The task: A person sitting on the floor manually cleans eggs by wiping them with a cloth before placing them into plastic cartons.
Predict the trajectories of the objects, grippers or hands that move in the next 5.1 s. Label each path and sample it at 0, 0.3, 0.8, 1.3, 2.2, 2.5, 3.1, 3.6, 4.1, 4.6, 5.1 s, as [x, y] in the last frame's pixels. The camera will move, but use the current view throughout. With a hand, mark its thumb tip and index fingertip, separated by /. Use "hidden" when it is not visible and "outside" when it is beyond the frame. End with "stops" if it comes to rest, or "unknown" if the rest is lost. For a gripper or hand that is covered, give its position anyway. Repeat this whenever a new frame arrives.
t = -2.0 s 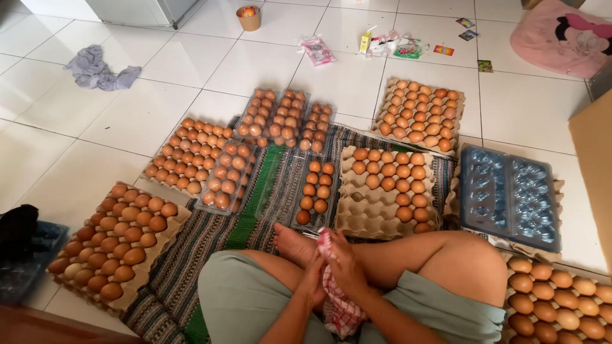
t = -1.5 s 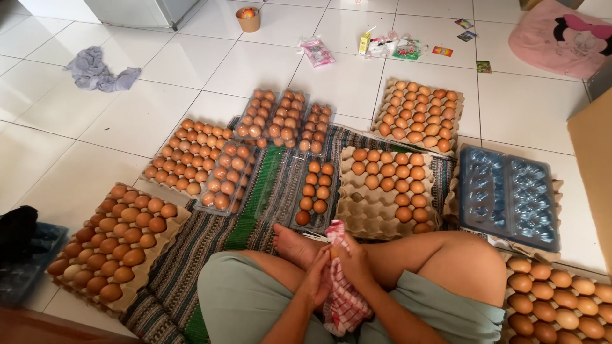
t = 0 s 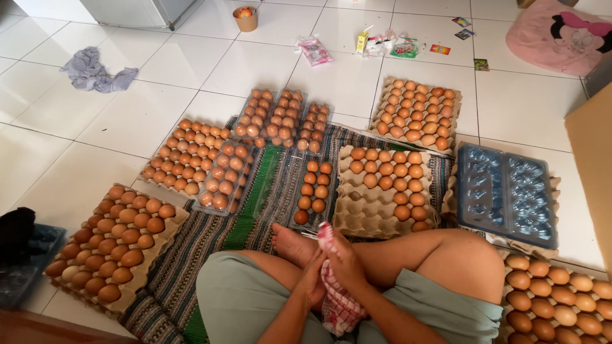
left hand: [329, 248]/[334, 239] [332, 250]/[334, 236] [328, 249]/[330, 245] [333, 252]/[339, 246] [336, 260]/[334, 255] [338, 257]/[335, 248] [338, 256]/[334, 247] [327, 247]/[321, 245] [323, 246]/[325, 250] [321, 246]/[321, 253] [323, 248]/[330, 246]
right hand: [329, 248]/[323, 234] [326, 248]/[323, 229] [336, 243]/[334, 242] [340, 233]/[342, 226] [335, 252]/[329, 233] [343, 236]/[338, 240] [336, 248]/[334, 246] [336, 251]/[332, 247] [332, 247]/[330, 243] [331, 247]/[329, 241] [333, 238]/[331, 236]

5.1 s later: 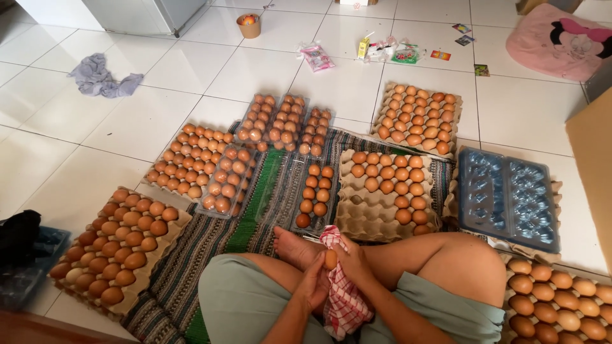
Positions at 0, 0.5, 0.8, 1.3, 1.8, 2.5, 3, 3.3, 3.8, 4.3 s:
red and white checked cloth: [343, 296] [343, 297] [339, 307] [343, 302] [345, 296] [344, 300] [345, 296] [338, 308] [339, 306] [346, 300]
right hand: [335, 242]/[333, 240] [335, 243]/[340, 232] [326, 265]/[316, 243] [332, 258]/[329, 240] [340, 241]/[339, 236] [335, 251]/[334, 244] [343, 241]/[341, 235] [324, 266]/[311, 250] [328, 260]/[322, 241] [342, 247]/[340, 237]

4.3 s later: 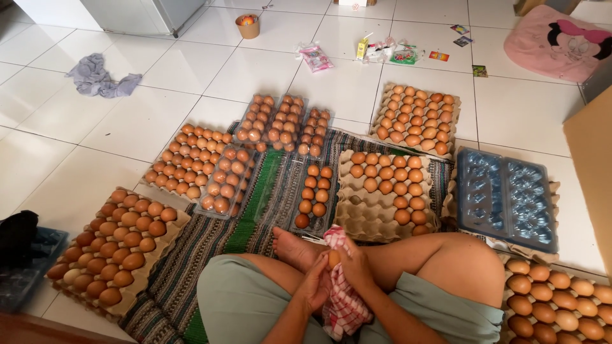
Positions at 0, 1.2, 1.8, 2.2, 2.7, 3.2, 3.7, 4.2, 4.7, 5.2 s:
red and white checked cloth: [343, 298] [342, 299] [342, 300] [341, 304] [338, 305] [338, 309] [337, 310] [339, 308] [342, 302] [343, 299]
right hand: [340, 245]/[339, 236] [338, 246]/[336, 245] [337, 246]/[349, 220] [329, 250]/[317, 245] [325, 256]/[315, 249] [318, 262]/[312, 254] [319, 260]/[312, 252] [328, 253]/[318, 243] [336, 247]/[325, 237] [340, 241]/[332, 237]

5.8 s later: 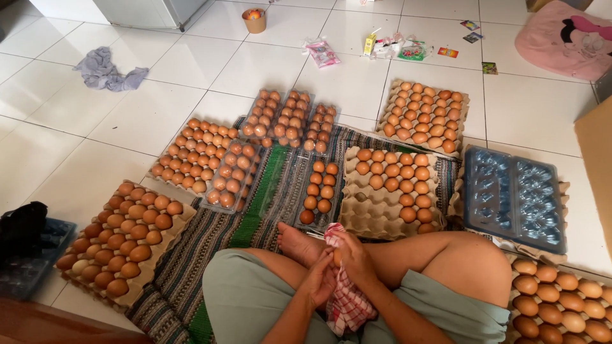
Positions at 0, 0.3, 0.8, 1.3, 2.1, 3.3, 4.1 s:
red and white checked cloth: [348, 294] [344, 301] [342, 306] [343, 306] [342, 308] [342, 300] [348, 291]
right hand: [342, 240]/[333, 232] [328, 250]/[319, 244] [324, 256]/[316, 247] [327, 252]/[318, 245] [324, 255]/[316, 250] [329, 249]/[320, 239] [345, 237]/[338, 233]

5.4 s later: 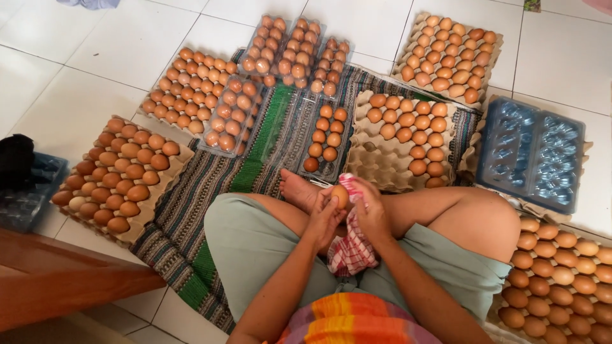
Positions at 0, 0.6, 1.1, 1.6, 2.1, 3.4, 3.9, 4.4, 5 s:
right hand: [360, 197]/[351, 181] [346, 200]/[342, 195] [353, 194]/[343, 188] [350, 197]/[340, 193] [348, 199]/[339, 193] [337, 205]/[327, 202] [344, 200]/[334, 193] [353, 189]/[344, 181] [351, 194]/[339, 185]

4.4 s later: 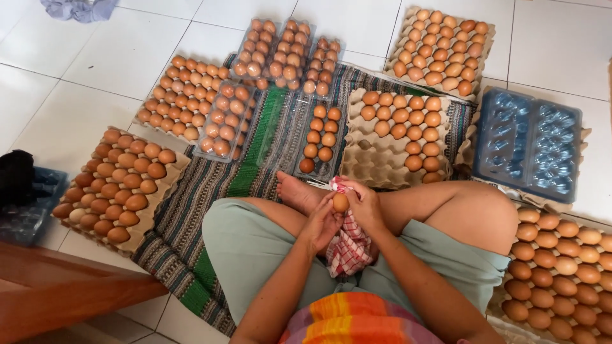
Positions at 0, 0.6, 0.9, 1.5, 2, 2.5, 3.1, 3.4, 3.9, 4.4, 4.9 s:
brown egg: [339, 203] [334, 202] [334, 201] [339, 203] [325, 173] [324, 161] [309, 158] stops
left hand: [333, 199]/[337, 190] [329, 196]/[332, 194] [330, 195]/[333, 192] [334, 196]/[339, 191] [331, 176]/[318, 162] [331, 173]/[321, 160] [266, 166]/[253, 164] [260, 155]/[258, 154] [258, 149]/[252, 146] [262, 147]/[256, 141] [263, 153]/[258, 146]
right hand: [347, 188]/[338, 181] [344, 193]/[332, 185] [342, 195]/[330, 189] [348, 191]/[338, 184] [347, 203]/[338, 198] [332, 215]/[328, 205] [321, 198]/[322, 187] [316, 180]/[317, 182] [313, 180]/[313, 180] [311, 183]/[314, 182] [317, 166]/[312, 159]

